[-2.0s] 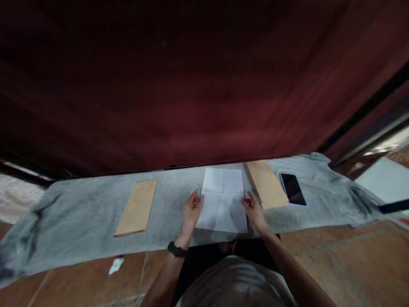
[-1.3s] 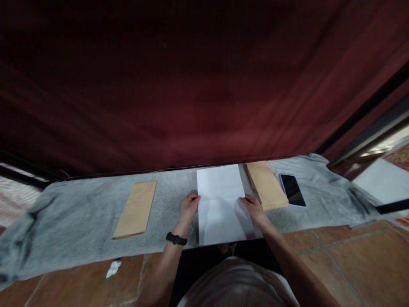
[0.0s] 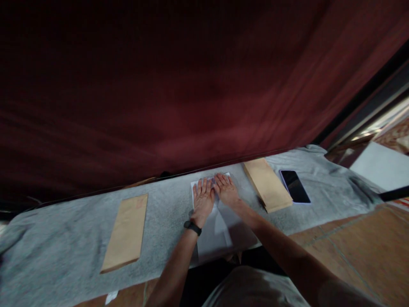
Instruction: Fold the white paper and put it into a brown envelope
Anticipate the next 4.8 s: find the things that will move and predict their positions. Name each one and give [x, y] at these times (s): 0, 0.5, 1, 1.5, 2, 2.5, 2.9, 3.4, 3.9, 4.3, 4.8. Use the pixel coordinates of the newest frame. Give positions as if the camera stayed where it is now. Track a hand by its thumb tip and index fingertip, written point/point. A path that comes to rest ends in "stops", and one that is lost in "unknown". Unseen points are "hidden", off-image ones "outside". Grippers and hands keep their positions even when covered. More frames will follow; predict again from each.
white sheet of paper: [217, 211] [217, 211] [217, 211] [217, 211] [217, 211] [218, 213] [217, 214] [211, 183] [216, 223] stops
left hand: [209, 192]/[208, 182] [199, 196]/[194, 187] [218, 232]/[216, 214] [202, 244]/[195, 226] [219, 242]/[214, 224] [196, 213]/[191, 208] [196, 209]/[192, 211] [187, 203]/[185, 200] [190, 238]/[202, 232] [234, 219]/[236, 206] [203, 202]/[200, 191]
right hand: [216, 187]/[215, 179] [219, 185]/[220, 175] [219, 226]/[216, 210] [241, 231]/[239, 213] [233, 229]/[229, 215] [239, 202]/[237, 195] [237, 197]/[239, 200] [243, 186]/[242, 183] [244, 237]/[234, 227] [248, 237]/[232, 230] [250, 239]/[232, 230]

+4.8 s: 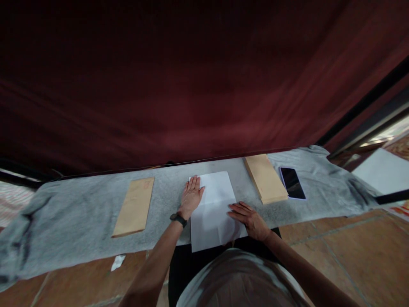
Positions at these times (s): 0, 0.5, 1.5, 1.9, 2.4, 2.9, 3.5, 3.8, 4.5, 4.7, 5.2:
white sheet of paper: [215, 206] [214, 207] [213, 192] [212, 189] stops
left hand: [204, 189]/[202, 179] [184, 240]/[204, 223] [193, 197]/[193, 203] [193, 189]/[192, 193] [194, 187]/[191, 190] [194, 187]/[191, 187] [212, 194]/[212, 184] [213, 193]/[212, 182] [212, 193]/[210, 182] [203, 193]/[198, 183] [225, 189]/[226, 181]

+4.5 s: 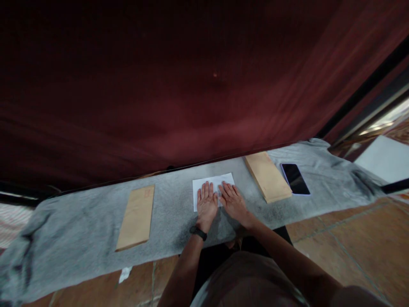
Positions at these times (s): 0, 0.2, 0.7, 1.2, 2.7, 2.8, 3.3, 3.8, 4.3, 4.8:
white sheet of paper: [215, 189] [215, 189] [215, 189] [215, 189] [222, 195] [223, 195] [214, 195] [213, 200] stops
left hand: [214, 196]/[211, 185] [205, 197]/[200, 187] [227, 191]/[227, 182] [220, 185]/[219, 176] [201, 207]/[199, 196] [208, 208]/[206, 198] [201, 203]/[201, 199] [210, 221]/[220, 209] [214, 214]/[215, 201] [214, 199]/[213, 188]
right hand: [220, 200]/[218, 188] [222, 198]/[221, 186] [224, 200]/[222, 188] [221, 198]/[222, 186] [236, 192]/[238, 197] [237, 195]/[239, 199] [234, 195]/[235, 198] [245, 191]/[242, 189] [218, 212]/[214, 200] [218, 211]/[215, 199]

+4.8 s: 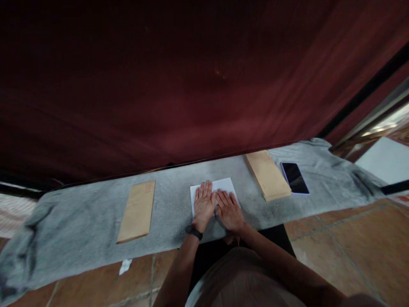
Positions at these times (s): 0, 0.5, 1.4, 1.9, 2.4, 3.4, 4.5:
white sheet of paper: [213, 196] [213, 196] [213, 196] [213, 196] [213, 196] [205, 179] [222, 202]
left hand: [214, 195]/[213, 185] [201, 205]/[196, 193] [215, 221]/[217, 209] [207, 223]/[204, 208] [194, 221]/[202, 210] [196, 196]/[202, 190] [213, 222]/[215, 220]
right hand: [218, 208]/[215, 195] [217, 207]/[215, 195] [214, 203]/[211, 193] [232, 215]/[230, 202] [233, 213]/[230, 201] [237, 205]/[235, 191] [241, 219]/[235, 217]

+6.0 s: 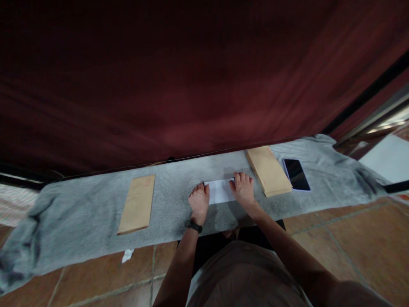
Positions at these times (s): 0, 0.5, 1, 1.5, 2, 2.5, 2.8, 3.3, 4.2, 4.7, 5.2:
left hand: [206, 187]/[203, 189] [207, 187]/[203, 188] [220, 200]/[213, 187] [218, 199]/[211, 187] [215, 200]/[212, 187] [217, 216]/[214, 201] [219, 217]/[216, 203] [219, 218]/[216, 204] [210, 198]/[207, 188] [212, 192]/[208, 185] [214, 195]/[207, 187]
right hand: [231, 182]/[233, 177] [219, 199]/[220, 187] [224, 198]/[224, 185] [230, 194]/[232, 181] [220, 198]/[220, 187] [227, 196]/[227, 184] [227, 197]/[227, 184] [227, 198]/[229, 184] [228, 200]/[226, 187] [220, 205]/[221, 191] [234, 189]/[223, 188]

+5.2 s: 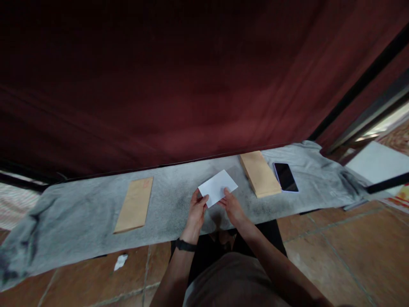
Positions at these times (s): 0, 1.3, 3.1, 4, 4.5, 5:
white sheet of paper: [218, 188] [209, 196] stops
brown envelope: [135, 204] [135, 204] [139, 202] [173, 197] stops
left hand: [208, 196]/[202, 188] [226, 208]/[221, 192] [138, 214]/[125, 211] [166, 208]/[160, 200] [217, 205]/[216, 191] [223, 205]/[226, 195]
right hand: [227, 190]/[217, 189] [223, 210]/[219, 197] [221, 198]/[219, 190] [222, 200]/[218, 190] [221, 205]/[219, 194] [225, 215]/[220, 207]

